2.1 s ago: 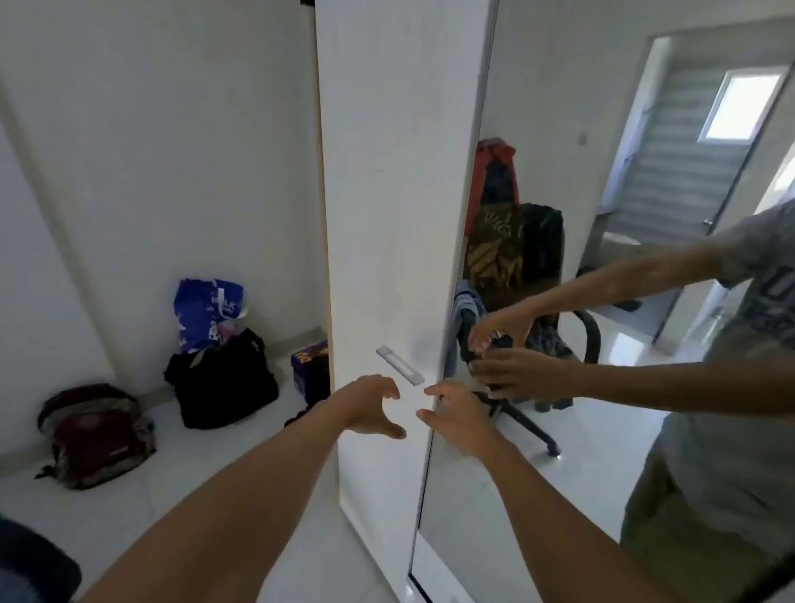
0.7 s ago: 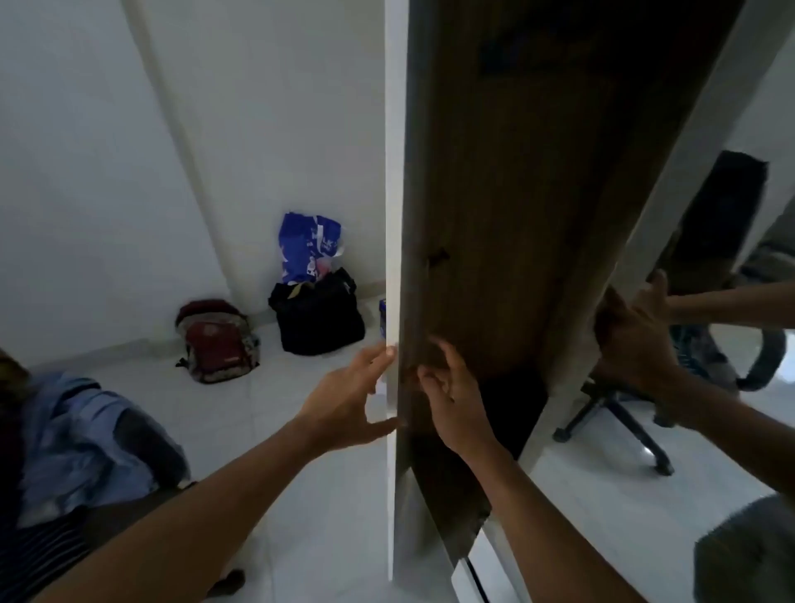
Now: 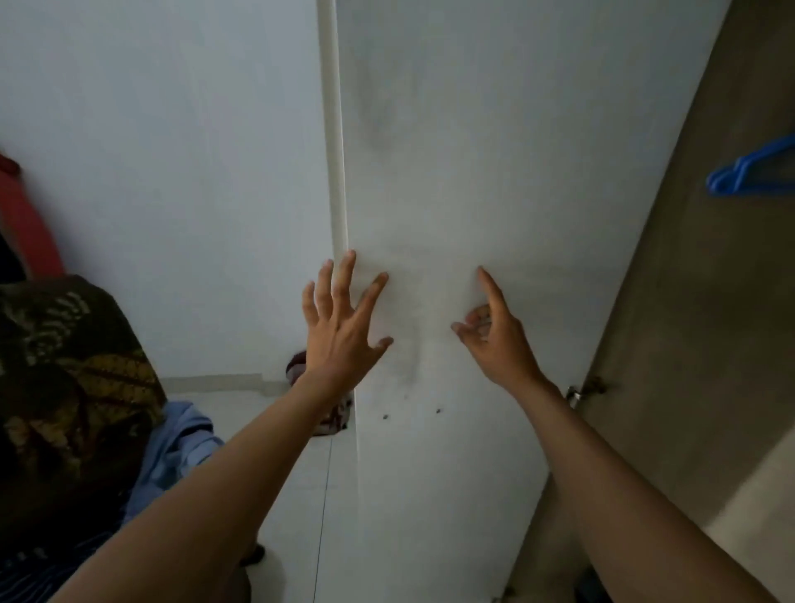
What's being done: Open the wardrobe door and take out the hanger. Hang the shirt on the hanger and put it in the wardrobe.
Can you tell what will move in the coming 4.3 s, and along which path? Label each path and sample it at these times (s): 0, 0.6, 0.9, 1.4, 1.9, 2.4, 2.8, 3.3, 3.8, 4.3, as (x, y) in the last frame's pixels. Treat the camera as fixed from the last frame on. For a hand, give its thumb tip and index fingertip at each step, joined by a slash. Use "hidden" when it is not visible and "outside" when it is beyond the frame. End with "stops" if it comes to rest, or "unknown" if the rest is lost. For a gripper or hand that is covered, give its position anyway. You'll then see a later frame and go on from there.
white wardrobe door: (484, 249) (513, 218) (500, 153) (554, 30) (554, 30) (554, 30) (554, 30) (554, 30) (554, 30) hidden
blue plastic hanger: (760, 172) (760, 172) (760, 172) outside outside outside outside (680, 67) outside outside
left hand: (391, 343)/(379, 276) (431, 285)/(424, 232) (533, 232)/(540, 179) (794, 180)/outside outside outside outside (550, 207)/(575, 65) outside outside
right hand: (454, 323)/(482, 268) (511, 292)/(538, 234) (577, 241)/(608, 186) outside outside outside outside (563, 210)/(649, 77) outside (12, 372)/(17, 286)

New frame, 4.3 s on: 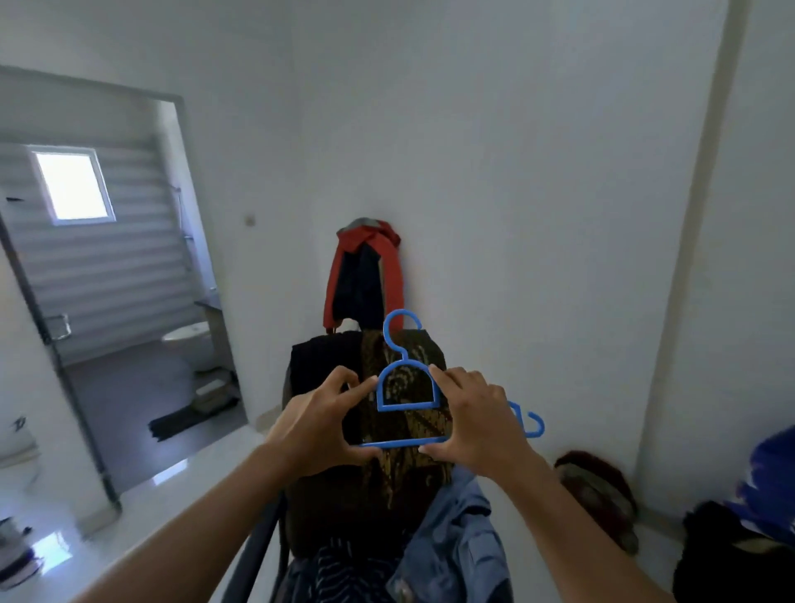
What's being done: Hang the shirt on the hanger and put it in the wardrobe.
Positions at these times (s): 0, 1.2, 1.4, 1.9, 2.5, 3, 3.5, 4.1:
blue plastic hanger: (406, 395) (431, 349) (450, 356) (453, 331) (454, 337) (463, 328) (465, 335) (465, 344)
left hand: (381, 452)/(375, 374) (387, 341)/(376, 330) (381, 348)/(378, 340) (378, 375)/(378, 362) (403, 422)/(407, 411) (435, 365)/(425, 343) (406, 365)/(396, 356) (413, 426)/(400, 414)
right hand: (415, 445)/(432, 364) (436, 375)/(444, 335) (453, 383)/(465, 346) (454, 357)/(471, 325) (454, 363)/(470, 333) (461, 352)/(480, 322) (464, 359)/(481, 331) (468, 368)/(482, 336)

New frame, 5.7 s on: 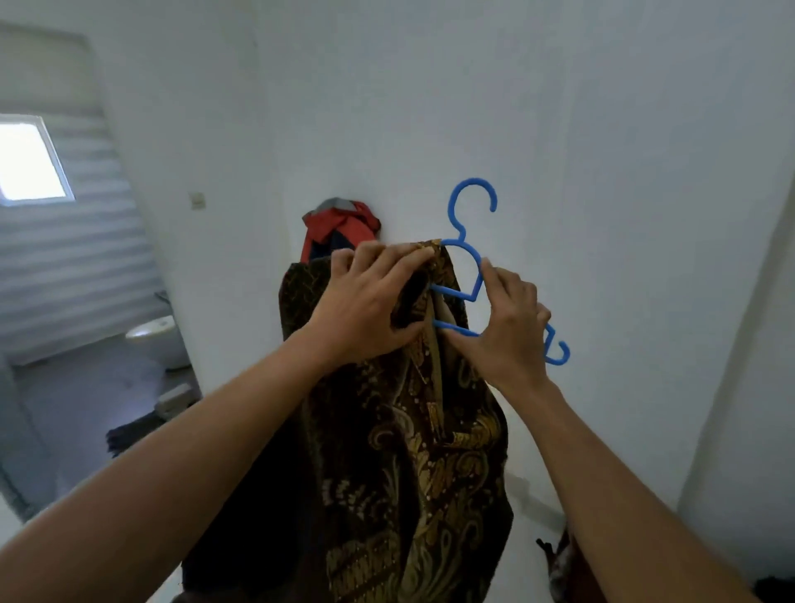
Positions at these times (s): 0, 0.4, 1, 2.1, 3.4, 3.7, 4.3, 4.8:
blue plastic hanger: (456, 283) (426, 200) (348, 181) (356, 166) (288, 108) hidden hidden hidden
brown batik shirt: (404, 435) (354, 384) (317, 361) (358, 359) (335, 404) (188, 588) hidden hidden
left hand: (426, 324)/(426, 249) (393, 263)/(403, 155) (331, 245)/(314, 133) (356, 230)/(327, 101) (251, 263)/outside unknown
right hand: (436, 326)/(484, 265) (416, 251)/(466, 186) (474, 245)/(494, 218) (382, 224)/(376, 200) (361, 292)/(374, 18) unknown

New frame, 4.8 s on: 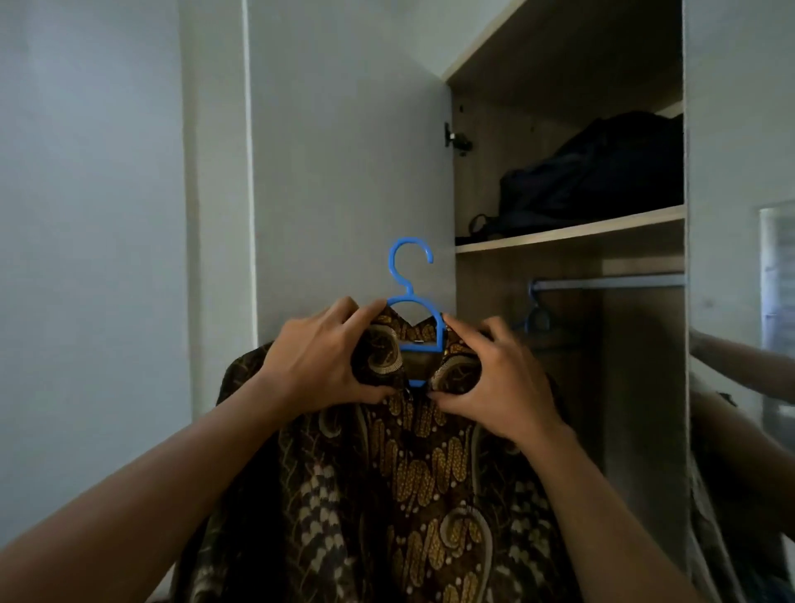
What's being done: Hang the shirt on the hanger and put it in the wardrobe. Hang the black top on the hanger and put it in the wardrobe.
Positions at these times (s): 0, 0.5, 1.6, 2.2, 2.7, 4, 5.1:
blue plastic hanger: (415, 336) (519, 331) (597, 324) (593, 319) (593, 319) (593, 319) hidden
blue plastic hanger: (539, 326) (539, 326) (539, 326) (524, 308) (531, 319) (486, 307) outside
brown batik shirt: (404, 485) (499, 435) (579, 406) (574, 389) (574, 389) (574, 389) hidden
left hand: (395, 389)/(379, 298) (503, 365)/(490, 300) (591, 356)/(581, 305) (525, 318)/(521, 296) (521, 337)/(520, 304) (467, 330)/(476, 292) outside
right hand: (430, 396)/(448, 310) (529, 378)/(540, 317) (625, 373)/(653, 318) (529, 308)/(526, 298) (536, 339)/(538, 298) (475, 346)/(496, 281) outside

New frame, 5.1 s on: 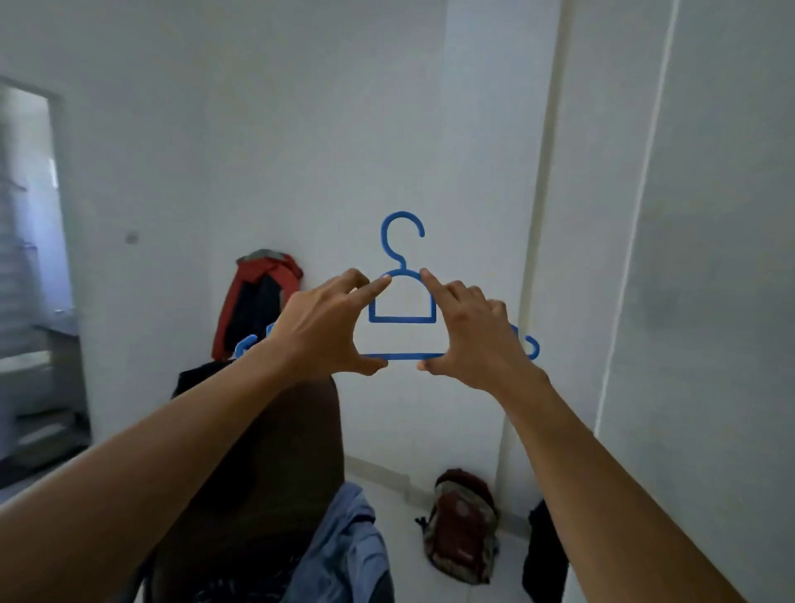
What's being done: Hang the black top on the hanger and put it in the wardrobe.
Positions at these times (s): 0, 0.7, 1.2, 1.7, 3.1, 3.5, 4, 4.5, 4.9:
blue plastic hanger: (402, 308) (237, 351) (268, 364) (312, 364) (298, 348) (316, 338) (304, 347) (302, 361) (300, 361)
black long-sleeved top: (205, 385) (205, 385) (205, 385) (205, 385) (200, 307) (221, 338) (226, 324) (223, 344) (226, 351)
left hand: (387, 364)/(384, 276) (224, 384)/(218, 328) (256, 385)/(247, 348) (245, 383)/(235, 370) (237, 379)/(222, 364) (295, 380)/(289, 358) (239, 389)/(232, 386) (237, 419)/(228, 404) (239, 429)/(234, 417)
right hand: (414, 361)/(427, 267) (250, 380)/(251, 321) (276, 386)/(281, 341) (311, 382)/(324, 346) (292, 368)/(309, 333) (308, 358)/(326, 324) (296, 365)/(314, 332) (296, 380)/(311, 345) (295, 379)/(310, 344)

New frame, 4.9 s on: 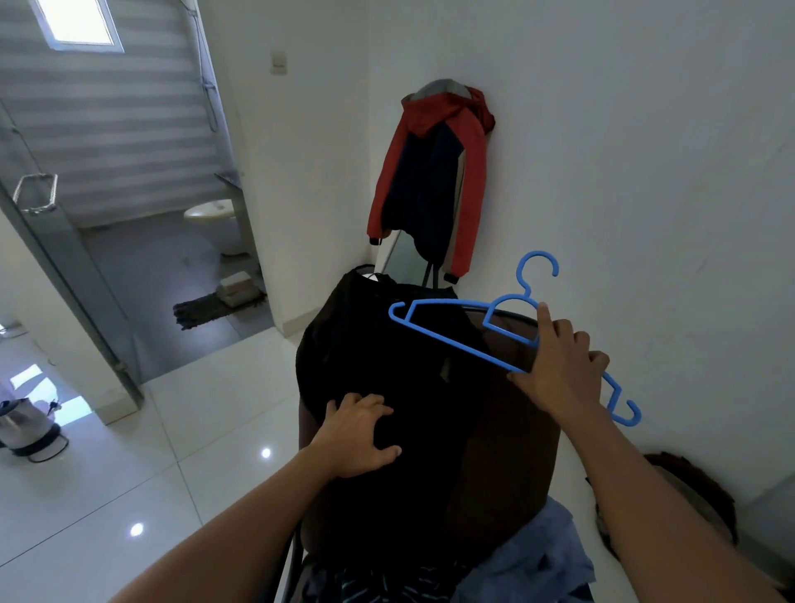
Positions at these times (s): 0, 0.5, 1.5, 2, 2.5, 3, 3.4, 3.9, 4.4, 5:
blue plastic hanger: (513, 328) (509, 321) (509, 272) (531, 257) (571, 208) (574, 98) (521, 84) (499, 84) (557, 126) (590, 119)
black long-sleeved top: (391, 404) (387, 415) (387, 412) (401, 399) (422, 389) (413, 361) (424, 343) (445, 341) (463, 361) (505, 359)
left hand: (400, 448)/(391, 408) (357, 311)/(362, 304) (369, 281)/(388, 263) (464, 252)/(489, 215) (515, 281)/(555, 143) (522, 197)/(538, 32) (475, 192)/(475, 31) (461, 198)/(448, 48) (491, 217)/(528, 20) (504, 221)/(545, 6)
right hand: (506, 371)/(546, 304) (505, 364)/(541, 296) (509, 321)/(545, 245) (524, 313)/(573, 224) (545, 271)/(610, 157) (540, 308)/(544, 287) (668, 214)/(677, 195) (781, 137)/(750, 134) (659, 108)/(663, 122) (723, 90)/(724, 105)

